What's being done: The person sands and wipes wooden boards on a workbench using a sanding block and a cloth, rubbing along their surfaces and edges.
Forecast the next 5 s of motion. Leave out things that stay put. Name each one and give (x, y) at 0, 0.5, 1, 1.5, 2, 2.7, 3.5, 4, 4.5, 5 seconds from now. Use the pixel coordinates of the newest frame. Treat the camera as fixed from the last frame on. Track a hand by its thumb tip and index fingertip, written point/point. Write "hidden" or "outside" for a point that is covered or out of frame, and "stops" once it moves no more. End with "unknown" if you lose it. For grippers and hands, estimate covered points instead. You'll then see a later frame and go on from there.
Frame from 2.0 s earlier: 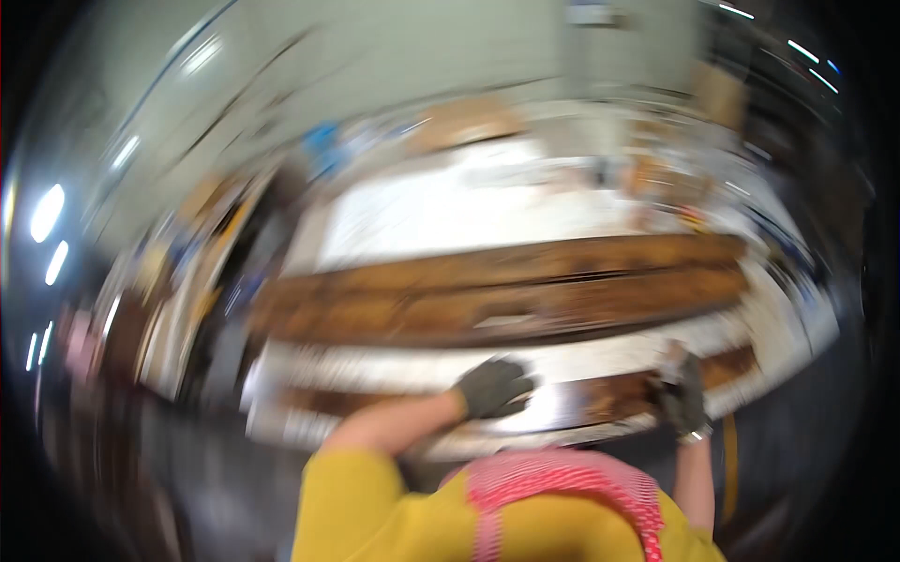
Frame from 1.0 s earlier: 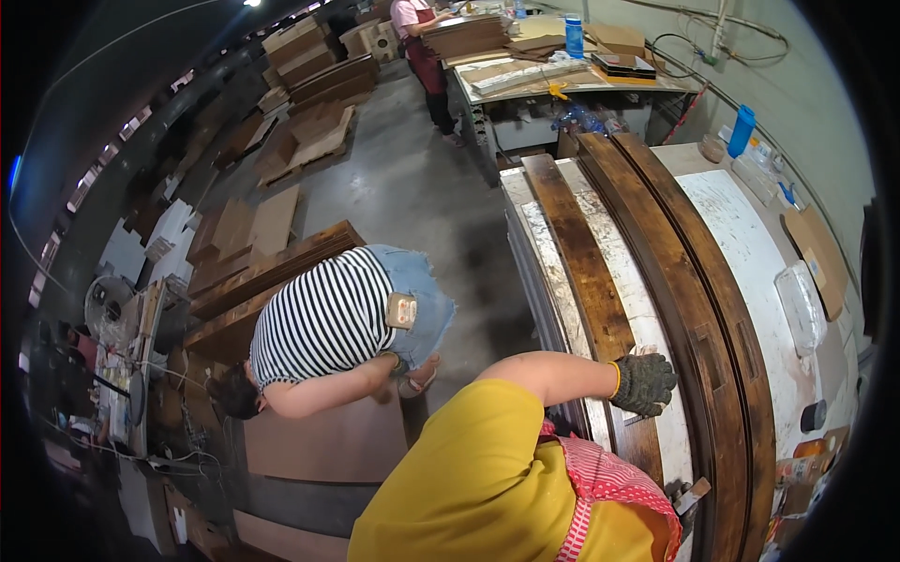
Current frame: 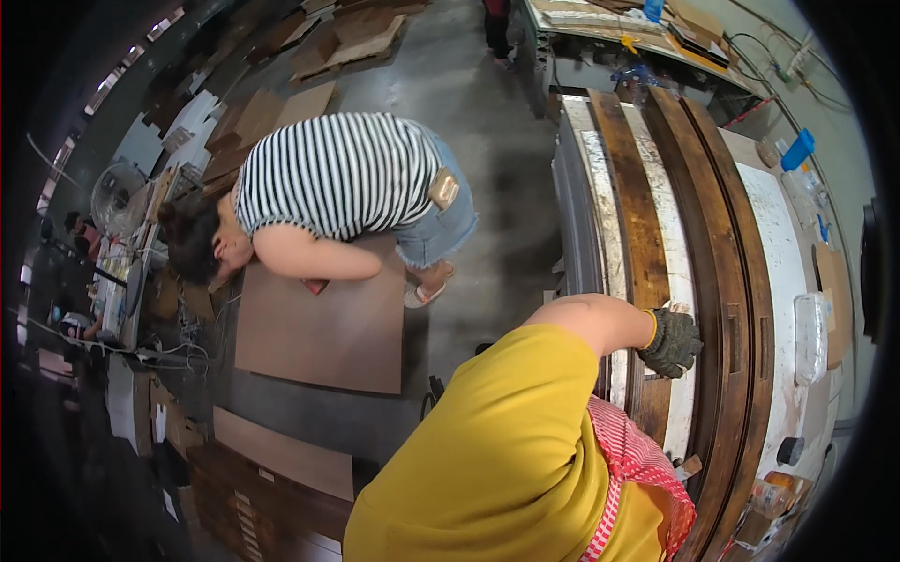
sanding block: (688, 468) (696, 462) (697, 461) (680, 473) (677, 486) (680, 451) (679, 458) (679, 459) (679, 459) outside
stained cloth rag: (675, 309) (690, 297) (653, 292) (641, 294) (654, 286) hidden hidden hidden hidden hidden
left hand: (673, 374)/(674, 361) (703, 360)/(702, 349) (675, 352)/(681, 335) (670, 346)/(674, 335) (656, 352)/(662, 342) (669, 339)/(675, 340) (666, 339)/(666, 340) (663, 336)/(660, 336) stops
right hand: (693, 466)/(690, 448) (691, 454)/(688, 436) (691, 457)/(688, 440) (681, 483)/(682, 465) (673, 498)/(688, 478) (679, 452)/(684, 449) (674, 444)/(680, 452) (672, 452)/(678, 455) (670, 468)/(680, 460) outside

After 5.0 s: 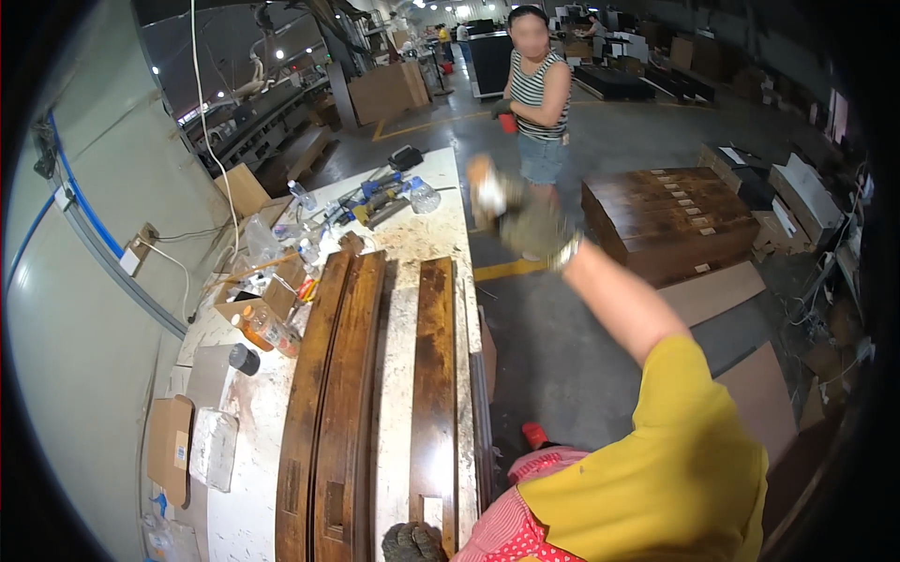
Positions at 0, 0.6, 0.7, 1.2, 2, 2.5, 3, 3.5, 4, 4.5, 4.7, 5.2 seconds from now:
sanding block: (485, 188) (384, 421) (386, 423) (385, 419) (458, 354) (469, 285) (463, 395) (457, 339) (453, 377) (441, 309) (434, 288) (462, 261)
stained cloth rag: hidden hidden hidden hidden hidden hidden hidden hidden hidden (348, 514) (309, 442) (365, 344)
narrow wooden board with rectangular cutout: (433, 506) (433, 506) (433, 506) (433, 506) (433, 506) (430, 493) (432, 493) (429, 488) (429, 488) (427, 508) stops
left hand: (424, 533)/(419, 532) (429, 532)/(422, 531) (426, 531)/(422, 530) (421, 531)/(414, 531) (411, 528)/(398, 523) (419, 500)/(405, 490) (417, 498)/(406, 493) (418, 494)/(405, 490) (421, 489)/(410, 483) (311, 483)/(315, 477) (273, 402)/(271, 397) (335, 308)/(342, 305)
right hand: (498, 191)/(479, 187) (384, 413)/(390, 420) (385, 416)/(391, 423) (391, 413)/(386, 420) (461, 365)/(456, 367) (473, 292)/(466, 278) (468, 389)/(459, 379) (461, 343)/(453, 331) (460, 376)/(449, 375) (454, 296)/(443, 304) (442, 277)/(434, 285) (470, 254)/(464, 260)

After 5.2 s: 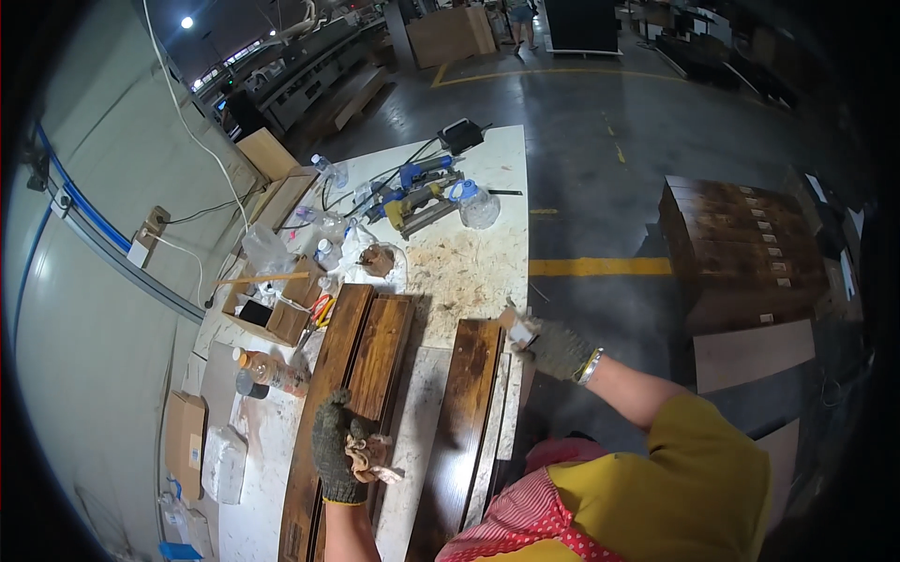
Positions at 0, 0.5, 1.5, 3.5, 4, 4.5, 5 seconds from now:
sanding block: (516, 326) (484, 292) (424, 251) (376, 244) (377, 234) (409, 254) (505, 285)
stained cloth rag: (368, 458) (292, 497) hidden (374, 291) (357, 251) (372, 262) (386, 388)
left hand: (333, 407)/(343, 399) (246, 462)/(262, 466) (360, 281)/(356, 284) (360, 276)/(359, 273) (352, 253)/(348, 264) (364, 261)/(357, 265) (378, 372)/(371, 349)
right hand: (528, 320)/(518, 323) (496, 281)/(491, 288) (436, 253)/(428, 257) (381, 240)/(373, 243) (378, 233)/(375, 233) (421, 264)/(411, 252) (514, 285)/(503, 278)

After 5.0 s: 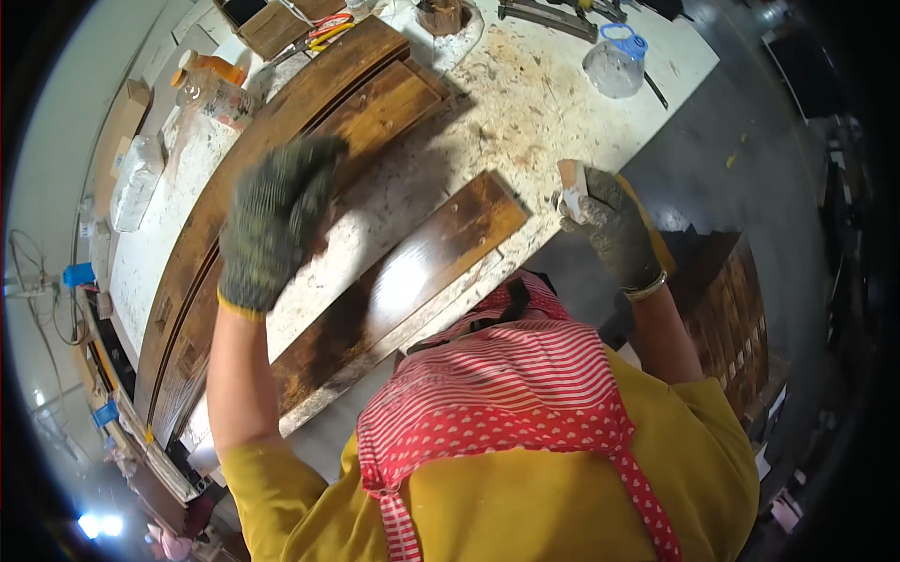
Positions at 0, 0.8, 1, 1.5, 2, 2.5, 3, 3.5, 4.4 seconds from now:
sanding block: (572, 188) (519, 233) (472, 275) (404, 326) (404, 328) (329, 383) (292, 410) (281, 424) (251, 446)
stained cloth rag: (321, 225) (242, 385) (238, 398) (227, 431) (220, 448) (217, 450) (215, 451) (213, 453) (205, 463)
narrow wooden board with rectangular cutout: (302, 368) (267, 392) (267, 395) (257, 411) (263, 390) (264, 388) (258, 400) (229, 448) (240, 428)
left hand: (325, 192)/(337, 149) (250, 396)/(239, 385) (249, 397)/(239, 386) (252, 394)/(240, 382) (207, 425)/(202, 417) (211, 425)/(207, 417) (212, 423)/(207, 414) (204, 442)/(197, 429) (201, 444)/(196, 432)
right hand: (582, 202)/(576, 176) (515, 248)/(530, 224) (463, 289)/(472, 271) (400, 340)/(406, 317) (399, 336)/(409, 321) (331, 394)/(329, 377) (294, 420)/(289, 406) (282, 430)/(280, 419) (262, 451)/(252, 438)

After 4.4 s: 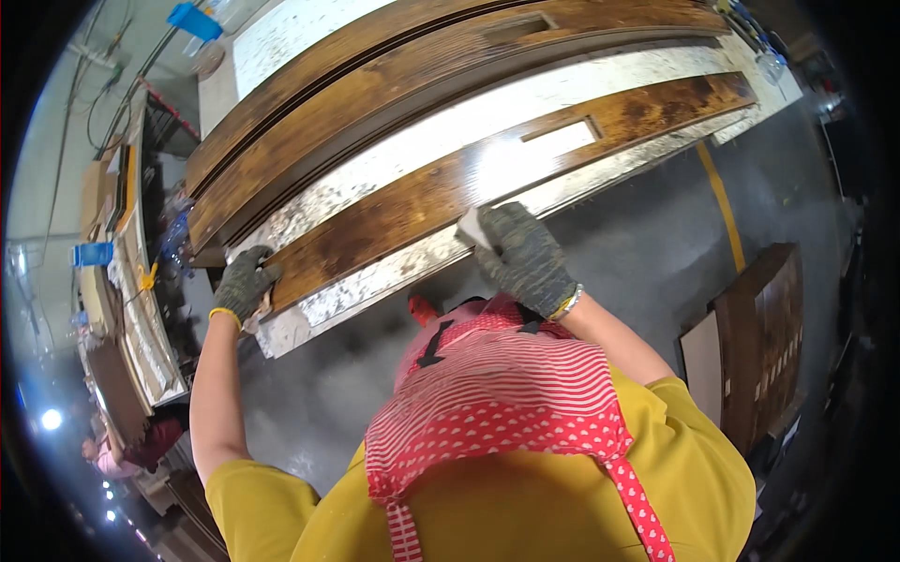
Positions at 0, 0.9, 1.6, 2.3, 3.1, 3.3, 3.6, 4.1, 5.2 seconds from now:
sanding block: (472, 229) (358, 278) (295, 303) (231, 276) (233, 270) (237, 283) (243, 272) (329, 212) (540, 117)
stained cloth rag: (259, 312) (235, 313) (225, 311) (209, 359) (259, 362) (257, 360) (251, 360) (223, 319) (265, 319)
narrow wooden board with rectangular cutout: (541, 148) (455, 184) (378, 213) (310, 253) (305, 256) (307, 258) (314, 255) (382, 233) (541, 147)
left hand: (277, 270)/(267, 255) (251, 286)/(251, 267) (239, 289)/(243, 286) (242, 346)/(243, 331) (302, 349)/(296, 338) (303, 351)/(297, 342) (300, 350)/(295, 337) (281, 318)/(282, 304) (286, 281)/(279, 284)
right hand: (496, 238)/(498, 204) (371, 295)/(372, 270) (308, 329)/(303, 303) (242, 302)/(230, 288) (249, 284)/(235, 272) (247, 290)/(241, 276) (256, 282)/(253, 271) (329, 224)/(336, 215) (561, 130)/(556, 122)

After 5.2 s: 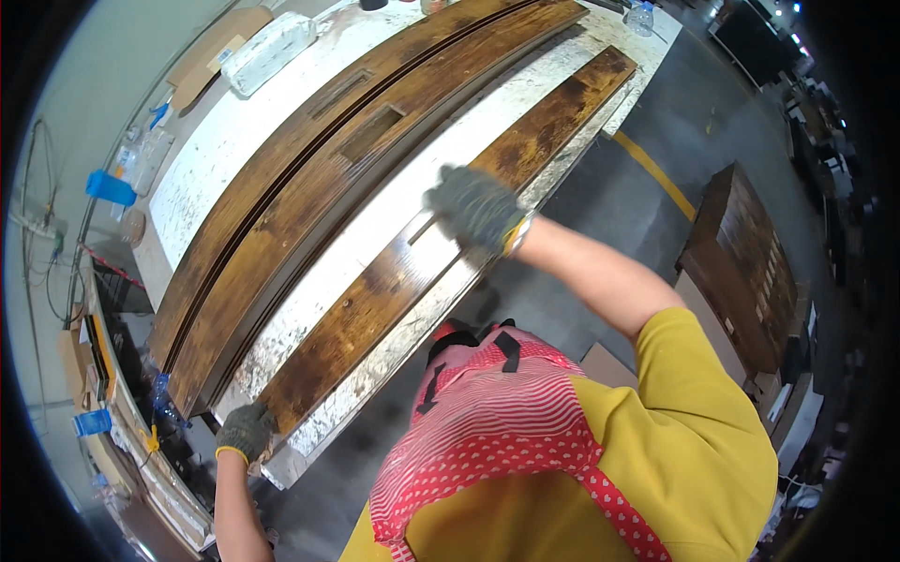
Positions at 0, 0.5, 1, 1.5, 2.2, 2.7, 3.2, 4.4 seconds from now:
sanding block: (432, 201) (507, 136) (560, 87) (578, 69) (598, 60) hidden hidden hidden
stained cloth rag: (264, 452) (314, 311) hidden hidden (458, 170) hidden hidden (641, 112)
narrow wooden board with rectangular cutout: (433, 242) (457, 206) (497, 169) (516, 153) (583, 90) (611, 74) (612, 69) (648, 49)
left hand: (270, 416)/(266, 419) (393, 295)/(382, 292) (387, 303)/(374, 304) (389, 305)/(378, 298) (532, 176)/(515, 174) (522, 178)/(512, 178) (516, 182)/(512, 182) (638, 118)/(638, 101)
right hand: (454, 207)/(448, 199) (512, 146)/(512, 142) (553, 101)/(555, 98) (575, 77)/(578, 80) (601, 67)/(602, 66) (615, 44)/(618, 42) (606, 56)/(601, 54) (607, 56)/(590, 51)

